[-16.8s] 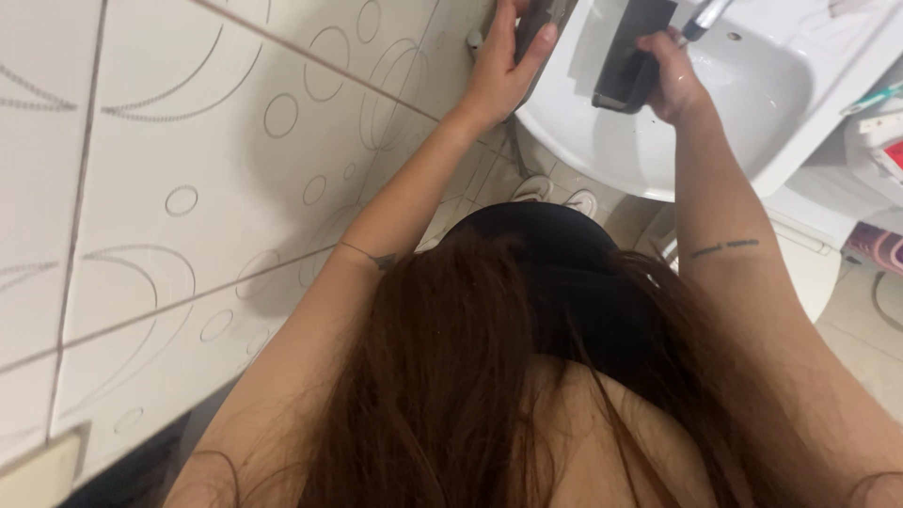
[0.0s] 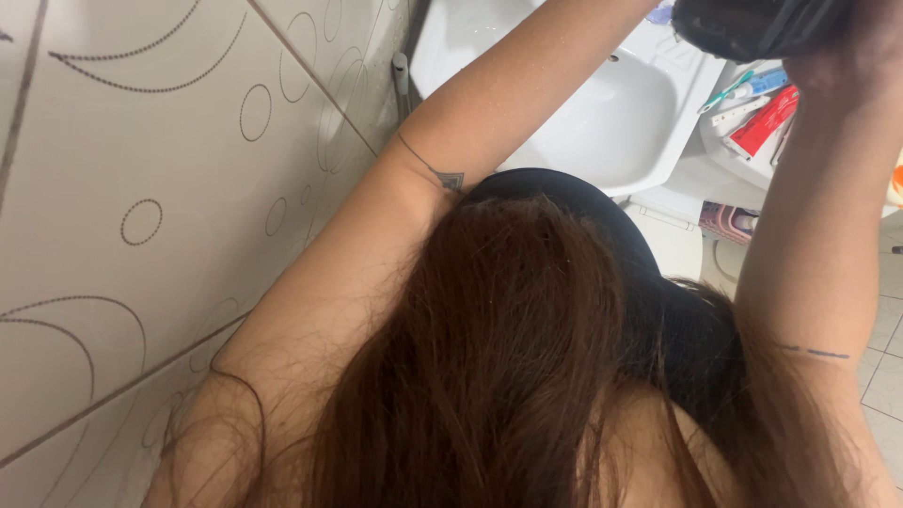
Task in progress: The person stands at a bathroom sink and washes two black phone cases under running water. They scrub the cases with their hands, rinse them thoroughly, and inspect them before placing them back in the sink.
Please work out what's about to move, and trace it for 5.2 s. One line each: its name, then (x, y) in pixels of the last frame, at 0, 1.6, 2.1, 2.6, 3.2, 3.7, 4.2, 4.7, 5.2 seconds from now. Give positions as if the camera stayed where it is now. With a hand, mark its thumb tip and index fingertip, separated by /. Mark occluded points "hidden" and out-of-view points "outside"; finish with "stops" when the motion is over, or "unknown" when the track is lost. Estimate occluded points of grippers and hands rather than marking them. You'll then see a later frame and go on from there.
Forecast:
smoky translucent plastic case: hidden hidden hidden outside (683, 21) (682, 26) (696, 39) (682, 46) (697, 45)
black ribbed plastic case: hidden hidden hidden (816, 8) (734, 16) (725, 25) (736, 37) (725, 53) (752, 50)

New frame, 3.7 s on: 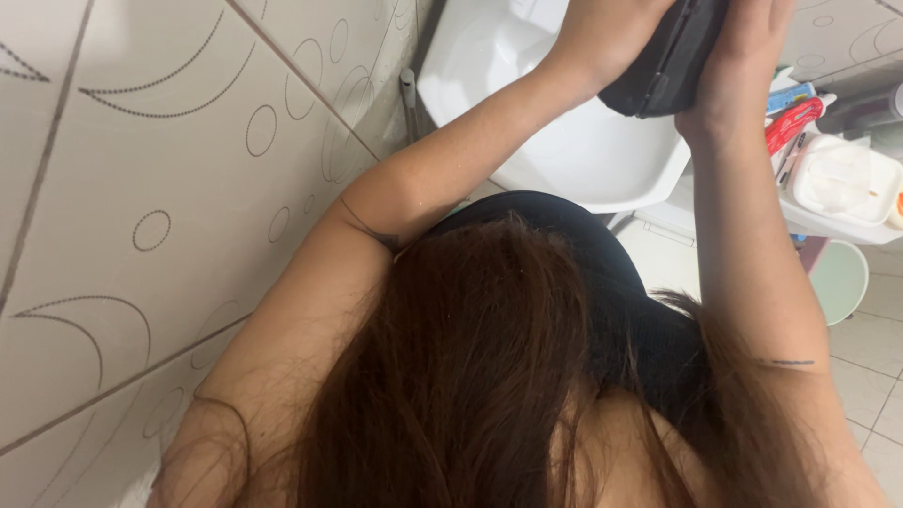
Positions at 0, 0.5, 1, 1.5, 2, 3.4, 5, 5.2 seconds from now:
smoky translucent plastic case: (649, 59) (658, 73) (646, 79) (660, 78) (665, 81) (696, 25) (730, 30) (735, 33)
black ribbed plastic case: (689, 59) (695, 72) (686, 86) (711, 84) (711, 88) (766, 53) (677, 100) (682, 112)
right hand: outside outside (724, 17)/(722, 9) (750, 18)/(746, 18) (751, 9)/(744, 6) (647, 112)/outside (686, 56)/(768, 9) (694, 60)/(781, 3)

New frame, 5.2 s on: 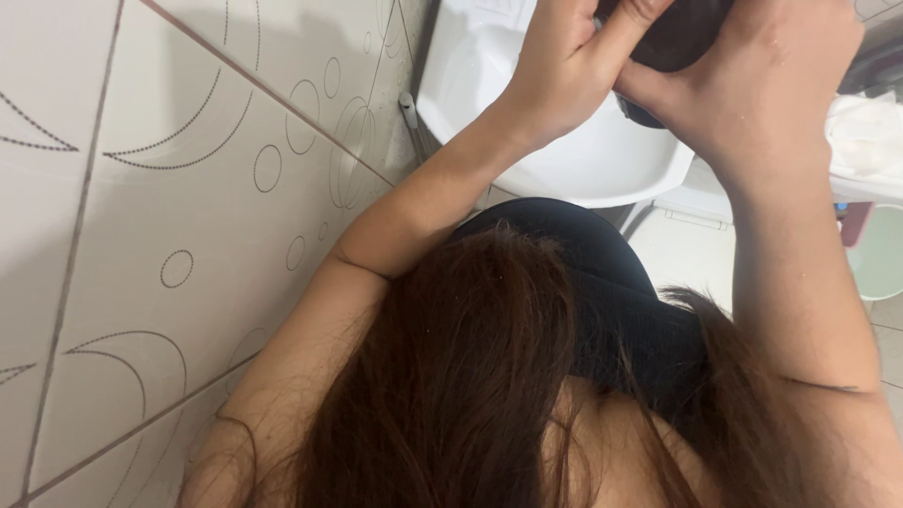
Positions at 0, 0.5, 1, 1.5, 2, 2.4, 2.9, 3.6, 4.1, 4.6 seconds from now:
smoky translucent plastic case: (677, 28) (689, 34) (673, 13) (751, 39) (725, 20) (708, 18) (759, 30) (752, 37) (782, 20) (780, 6)
black ribbed plastic case: (642, 110) (667, 91) (696, 68) (676, 101) (690, 92) (687, 95) (697, 103) (721, 128) (724, 100) (713, 96)
left hand: outside (675, 10)/(694, 1) (710, 30)/(709, 13) (700, 37)/(713, 15) (728, 41)/(730, 49) (721, 45)/(728, 38) (713, 27)/(708, 31) (689, 79)/(710, 21) (691, 35)/(690, 47) (683, 23)/(684, 33)

